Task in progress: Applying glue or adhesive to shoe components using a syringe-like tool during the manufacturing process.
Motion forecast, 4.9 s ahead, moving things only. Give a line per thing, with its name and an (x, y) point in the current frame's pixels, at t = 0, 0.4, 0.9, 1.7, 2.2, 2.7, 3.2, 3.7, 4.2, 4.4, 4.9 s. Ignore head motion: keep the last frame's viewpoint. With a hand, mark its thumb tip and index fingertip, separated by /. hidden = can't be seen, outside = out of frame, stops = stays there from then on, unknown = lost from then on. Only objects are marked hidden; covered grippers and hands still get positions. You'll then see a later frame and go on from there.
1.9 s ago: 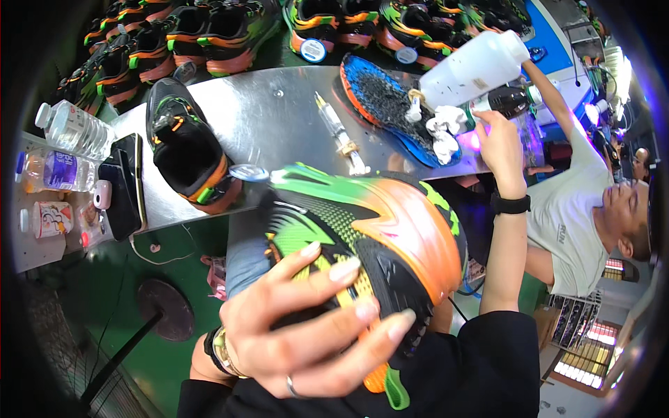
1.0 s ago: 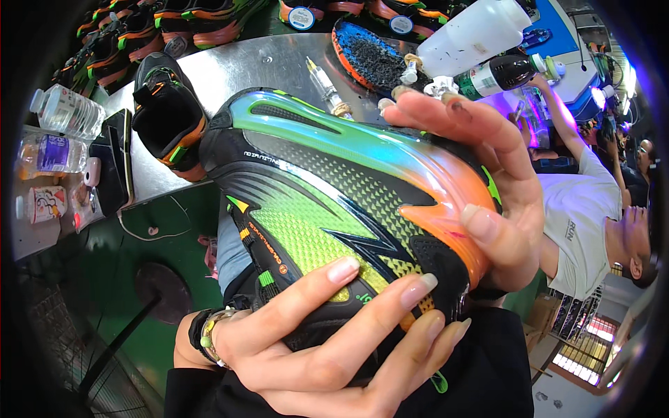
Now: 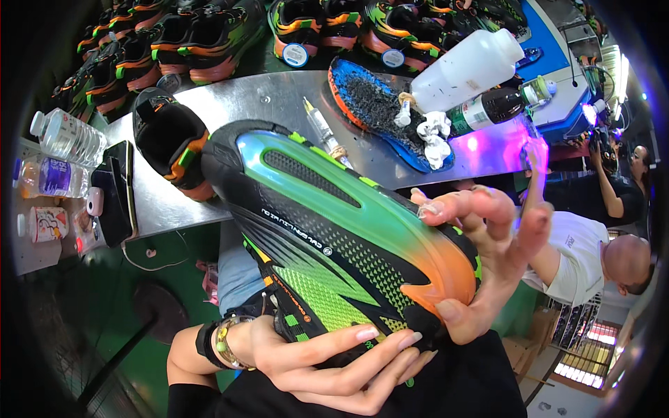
black, green and orange sneaker: (340, 240) (355, 193) (307, 159) (238, 126) (251, 133) (252, 127) (255, 128) (255, 128) stops
black, green and orange sneaker: (172, 141) (172, 141) (172, 141) (172, 141) (183, 156) (189, 152) stops
left hand: (395, 352)/(420, 353) (403, 324)/(426, 316) (349, 309)/(391, 288) (233, 177)/(212, 109) (217, 199)/(200, 203) (240, 192)/(217, 195) (251, 194)/(225, 196) (251, 199)/(222, 200) (244, 197)/(219, 199) stops
right hand: (422, 316)/(536, 199) (450, 274)/(490, 227) (421, 226)/(438, 209) (295, 126)/(274, 123) (303, 156)/(276, 139) (265, 190)/(287, 167) (271, 188)/(296, 166) (270, 192)/(294, 167) (270, 191)/(291, 165) (270, 191)/(291, 167) (273, 195)/(292, 171)

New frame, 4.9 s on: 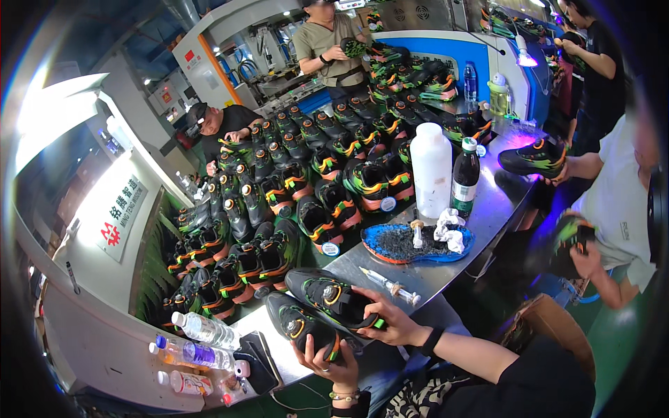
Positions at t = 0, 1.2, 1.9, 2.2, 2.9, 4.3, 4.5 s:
black, green and orange sneaker: (334, 300) (327, 292) (327, 291) (327, 292) (313, 179) (438, 87) (439, 84)
black, green and orange sneaker: (302, 328) (304, 325) (306, 326) (307, 326) (240, 157) (429, 99) (430, 97)
left hand: (343, 341)/(327, 346) (342, 341)/(324, 344) (292, 350)/(283, 329) (277, 348)/(273, 335) (298, 337)/(285, 328) (325, 354)/(309, 334) (326, 354)/(310, 333)
right hand: (361, 333)/(365, 315) (327, 335)/(346, 323) (329, 328)/(340, 318) (333, 330)/(343, 320) (367, 148)/(351, 124) (454, 96)/(451, 97) (459, 98)/(452, 99)

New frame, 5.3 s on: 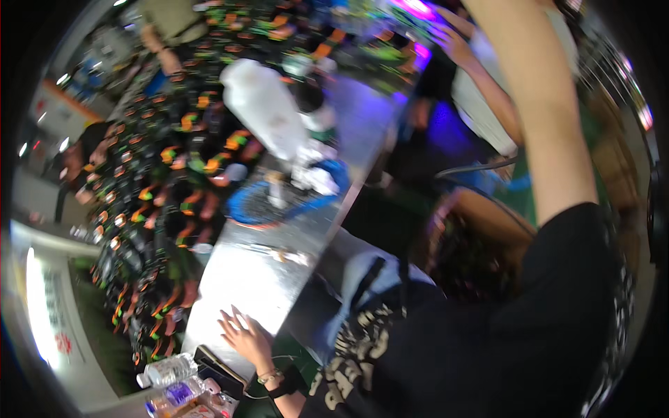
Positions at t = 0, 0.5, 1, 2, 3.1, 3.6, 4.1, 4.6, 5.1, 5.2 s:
black, green and orange sneaker: hidden hidden (452, 238) (445, 240) (442, 241) (440, 250) (486, 279) (485, 238) (242, 307) (227, 311)
black, green and orange sneaker: hidden hidden hidden hidden hidden hidden (494, 302) (488, 281) (298, 329) (274, 339)
left hand: (246, 317)/(231, 308) (232, 315)/(219, 305) (217, 316)/(206, 309) (206, 322)/(196, 314) (201, 324)/(193, 317) (211, 320)/(198, 313) (217, 314)/(207, 308) (296, 316)/(282, 304) (252, 370)/(229, 366) (220, 368)/(201, 361)
right hand: outside (432, 234)/(431, 235) (464, 258)/(461, 263) (435, 264)/(451, 253) (452, 247)/(467, 228) (458, 250)/(457, 236) (505, 286)/(508, 280) (515, 258)/(517, 247) (309, 324)/(294, 293) (287, 338)/(274, 310)

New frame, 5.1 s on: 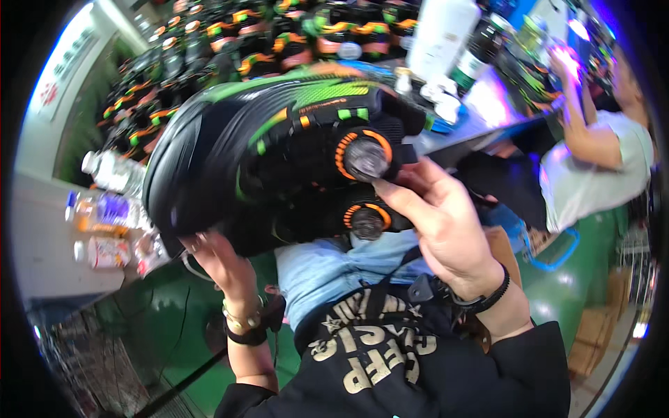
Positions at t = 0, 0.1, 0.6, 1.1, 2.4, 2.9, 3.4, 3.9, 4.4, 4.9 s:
black, green and orange sneaker: (282, 141) (262, 133) (320, 119) stops
black, green and orange sneaker: (308, 217) (274, 210) (269, 177) (281, 147) (281, 147) (281, 147) (281, 147) (281, 147) (288, 145) (270, 152)
black, green and orange sneaker with round tag: hidden hidden hidden hidden (408, 264) (494, 291) (231, 252) (228, 202) (216, 185) (210, 178)
left hand: (218, 228)/(194, 208) (185, 201)/(168, 183) (237, 90)/(241, 89) (205, 119)/(213, 100) (260, 152)/(268, 129) (228, 183)/(226, 146) (207, 351)/(140, 249) (180, 180)/(198, 162) (151, 149)/(184, 132) (157, 155)/(178, 137)
right hand: (383, 191)/(383, 151) (342, 189)/(339, 156) (285, 228)/(260, 178) (389, 147)/(377, 136) (402, 290)/(410, 286) (510, 315)/(521, 303) (304, 339)/(297, 309) (266, 221)/(243, 197) (262, 111)/(238, 109) (242, 101)/(245, 100)

